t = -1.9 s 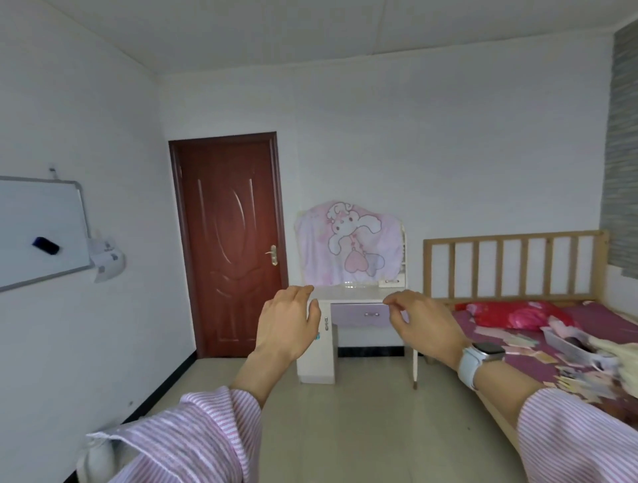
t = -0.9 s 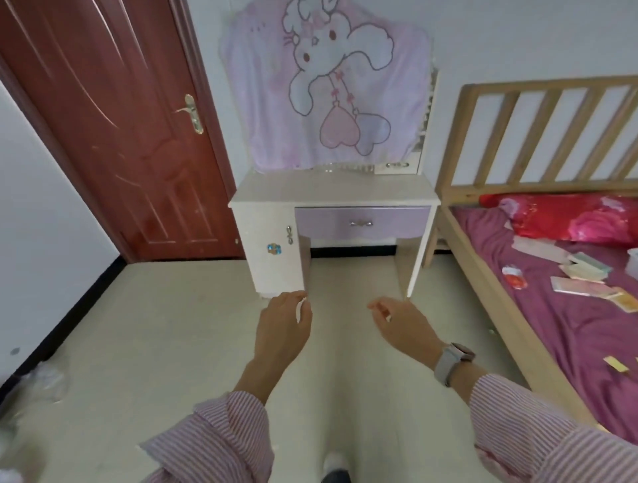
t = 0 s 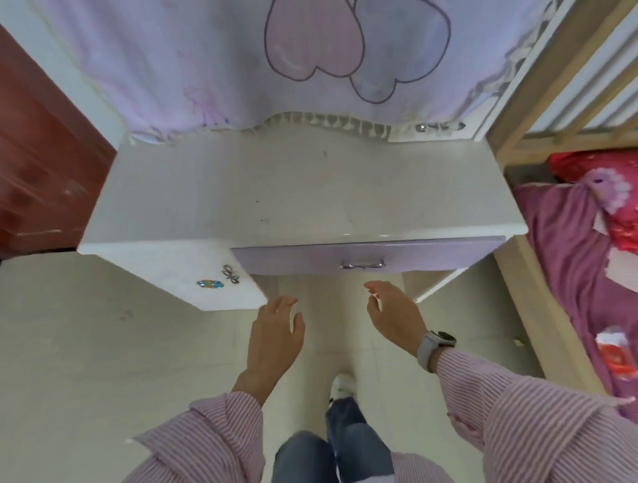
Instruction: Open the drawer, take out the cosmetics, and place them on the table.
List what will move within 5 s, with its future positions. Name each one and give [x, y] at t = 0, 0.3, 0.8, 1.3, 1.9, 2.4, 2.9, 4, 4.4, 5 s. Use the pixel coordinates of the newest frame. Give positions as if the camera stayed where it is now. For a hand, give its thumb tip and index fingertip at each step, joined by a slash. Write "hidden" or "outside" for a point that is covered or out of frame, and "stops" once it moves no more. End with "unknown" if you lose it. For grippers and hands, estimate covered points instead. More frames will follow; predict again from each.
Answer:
lilac-fronted drawer: [365, 257] [365, 255] [364, 255] [365, 275] [368, 268] [372, 257] [350, 225] stops
round white powder jar: hidden hidden hidden [307, 283] [307, 283] [307, 283] [312, 294] [228, 230] [232, 157] [238, 143]
rectangular brown bottle with black cap: hidden hidden hidden [361, 279] [361, 279] [361, 279] [353, 300] [302, 232] [268, 158] [264, 143]
left hand: [296, 313]/[293, 299] [299, 252]/[294, 229] [302, 252]/[296, 226] [319, 302]/[312, 297] [313, 321]/[309, 308] [325, 300]/[314, 300] [330, 303]/[302, 280] [226, 217]/[229, 220] [226, 145]/[218, 148] [237, 150]/[223, 145]
right hand: [373, 296]/[366, 284] [358, 282]/[357, 272] [356, 288]/[359, 284] [366, 333]/[363, 320] [373, 319]/[374, 304] [371, 311]/[375, 315] [362, 296]/[360, 288] [295, 231]/[298, 235] [268, 152]/[271, 159] [282, 149]/[282, 145]

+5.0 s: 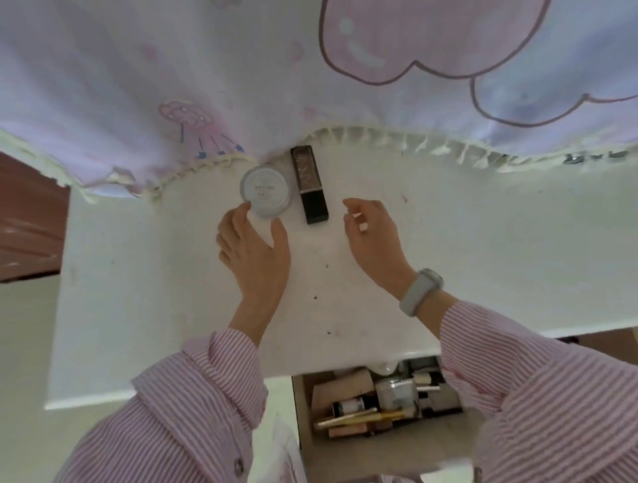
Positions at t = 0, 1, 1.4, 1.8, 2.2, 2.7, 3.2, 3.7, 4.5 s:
silver square compact: [396, 395] [401, 403] [416, 398] [457, 382] [425, 240] [402, 187] [397, 185] stops
bunch of peach tube, yellow brush and small white bottle: [349, 402] [372, 411] [377, 416] [370, 398] [352, 261] [347, 186] [346, 183] [351, 195] [351, 195]
bunch of red pencil, peach stick and navy tube: [349, 431] [349, 431] [349, 431] [349, 431] [349, 431] [349, 431] [349, 431] [349, 431] [367, 414]
left hand: [274, 219]/[247, 206] [378, 432]/[364, 389] [386, 428]/[377, 402] [390, 420]/[380, 389] [374, 254]/[353, 245] [351, 177]/[329, 159] [378, 203]/[362, 168] [403, 286]/[399, 256] [371, 425]/[353, 395]
right hand: [349, 212]/[344, 197] [412, 417]/[408, 387] [427, 410]/[417, 385] [464, 378]/[468, 376] [439, 246]/[435, 237] [422, 184]/[424, 178] [409, 211]/[401, 192] [464, 287]/[445, 266] [413, 420]/[402, 395]

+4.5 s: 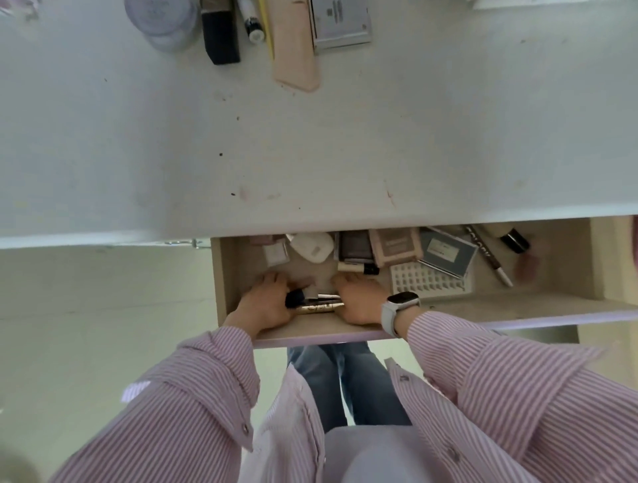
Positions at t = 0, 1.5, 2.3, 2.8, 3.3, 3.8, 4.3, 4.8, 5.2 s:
bunch of red pencil, peach stick and navy tube: [294, 297] [331, 121] [406, 38] [401, 35] [404, 54] stops
bunch of black, silver and gold makeup pencils: [324, 304] [429, 114] [450, 60] [455, 64] stops
rose-beige square compact: [396, 244] [396, 244] [396, 244] [396, 244] [402, 243] [408, 242] [400, 283] [234, 172] [109, 106]
dark gray case with white label: [446, 253] [446, 253] [446, 253] [446, 253] [446, 253] [437, 248] [441, 271] [362, 183] [173, 111]
left hand: [297, 307]/[287, 281] [363, 104]/[346, 98] [410, 58]/[406, 12] [425, 92]/[413, 59] [451, 245]/[452, 233] [412, 253]/[395, 217] [395, 275]/[399, 265] [199, 157]/[214, 142] [59, 81]/[57, 71]
right hand: [338, 305]/[335, 284] [421, 129]/[417, 123] [455, 55]/[451, 58] [479, 72]/[489, 30] [513, 195]/[497, 186] [442, 264]/[454, 225] [451, 278]/[454, 247] [376, 165]/[366, 155] [186, 110]/[194, 102]

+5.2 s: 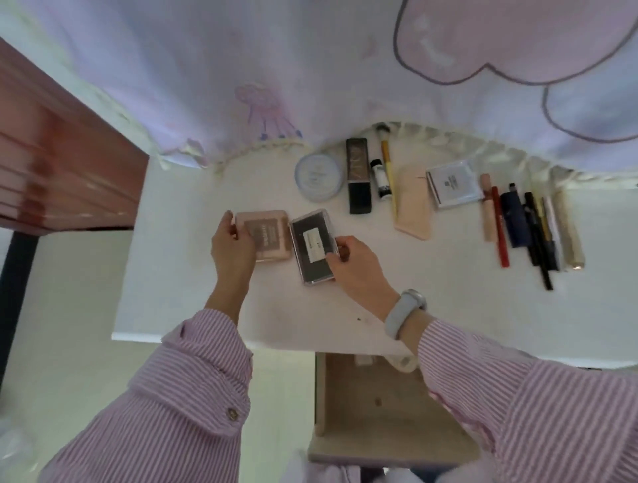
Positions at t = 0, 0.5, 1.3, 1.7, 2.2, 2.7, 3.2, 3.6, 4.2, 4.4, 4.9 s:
rose-beige square compact: [263, 236] [234, 193] stops
dark gray case with white label: [315, 246] [275, 194] stops
white eyelash curler: [403, 362] [402, 361] [402, 358] [398, 364] [411, 398] [283, 290] [227, 263] stops
clear false eyelash tray: hidden hidden [517, 395] [518, 395] [497, 413] [365, 291] [281, 270] stops
small pink case and small clear case: [357, 354] [357, 354] [357, 354] [357, 354] [357, 354] [357, 354] [357, 354] [357, 354] [352, 344] [362, 348] [369, 360]
black square compact: [451, 365] [451, 365] [451, 365] [451, 365] [451, 365] [451, 365] [451, 366] [451, 367] [451, 368] [453, 390] [445, 390]
left hand: [239, 222]/[233, 211] [238, 201]/[223, 180] [413, 387]/[417, 350] [401, 386]/[417, 353] [425, 413]/[409, 376] [279, 288]/[257, 261] [216, 257]/[199, 239] [301, 335]/[295, 312] [388, 401]/[375, 357] [380, 384]/[370, 351] [380, 378]/[361, 355]
right hand: [330, 251]/[332, 241] [289, 204]/[289, 186] [514, 405]/[500, 374] [514, 403]/[504, 355] [521, 420]/[502, 396] [385, 270]/[383, 281] [305, 255]/[311, 249] [368, 328]/[355, 319] [462, 406]/[445, 370] [455, 410]/[443, 360] [442, 397]/[435, 352]

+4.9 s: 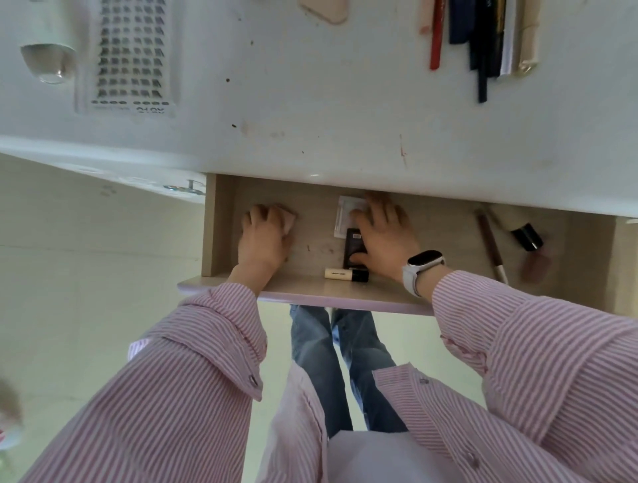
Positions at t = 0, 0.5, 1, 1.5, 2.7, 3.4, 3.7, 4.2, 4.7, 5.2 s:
small pink case and small clear case: [283, 219] [283, 242] [290, 263] [213, 139] [251, 88] [224, 46] [221, 52] stops
black square compact: [358, 249] [353, 251] [351, 254] [327, 138] [371, 85] [343, 60] stops
clear square eyeshadow palette: [350, 214] [342, 239] [340, 245] [314, 87] [284, 22] stops
small beige concealer tube with black cap: [346, 274] [346, 274] [346, 274] [346, 274] [346, 274] [346, 274] [346, 274] [355, 276] [385, 271] [427, 237]
beige foundation bottle and brown pencil: [506, 235] [506, 235] [506, 235] [506, 235] [506, 235] [506, 235] [506, 235] [515, 232] [491, 222] [484, 252]
left hand: [287, 232]/[271, 209] [280, 255]/[270, 228] [281, 260]/[284, 250] [202, 138]/[194, 98] [235, 101]/[236, 88] [244, 81]/[235, 56] [327, 243]/[341, 235] [362, 275]/[357, 271] [383, 269]/[380, 258] [427, 240]/[419, 221]
right hand: [352, 255]/[353, 209] [352, 254]/[349, 226] [351, 254]/[347, 231] [313, 104]/[331, 80] [396, 40]/[402, 27] [339, 70]/[344, 42] [391, 238]/[383, 226] [502, 258]/[522, 237] [491, 231]/[510, 218] [501, 270]/[488, 235]

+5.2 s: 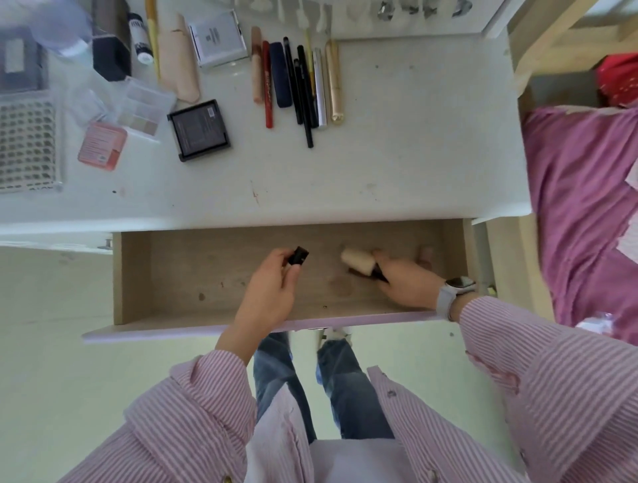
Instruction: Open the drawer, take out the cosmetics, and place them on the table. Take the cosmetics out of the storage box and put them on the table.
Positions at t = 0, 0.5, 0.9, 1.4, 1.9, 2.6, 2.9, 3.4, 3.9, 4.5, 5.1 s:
lilac-fronted drawer: [294, 281] [294, 281] [294, 281] [294, 281] [294, 281] [294, 281] [294, 281] [299, 275] [293, 272] [292, 237] [295, 227]
small beige concealer tube with black cap: [295, 259] [266, 144] [256, 133] [254, 128] [257, 137] stops
beige foundation bottle and brown pencil: [364, 264] [387, 120] [371, 74] [361, 94] stops
small pink bottle: [426, 257] [426, 257] [426, 257] [426, 257] [426, 257] [357, 234] [312, 178] [315, 170] stops
left hand: [294, 262]/[292, 246] [265, 148]/[246, 126] [274, 147]/[250, 122] [273, 167]/[256, 136] [310, 220]/[297, 183] [306, 228]/[296, 186] [273, 250]/[274, 208] [250, 319]/[243, 307] [235, 319]/[230, 311] [233, 245]/[201, 197] [231, 236]/[208, 204]
right hand: [378, 278]/[368, 249] [384, 148]/[390, 123] [362, 84]/[382, 77] [364, 112]/[376, 94] [410, 269]/[417, 256] [352, 245]/[347, 223] [315, 185]/[322, 167] [333, 301]/[338, 286] [335, 312]/[338, 309] [321, 245]/[355, 191] [329, 237]/[355, 209]

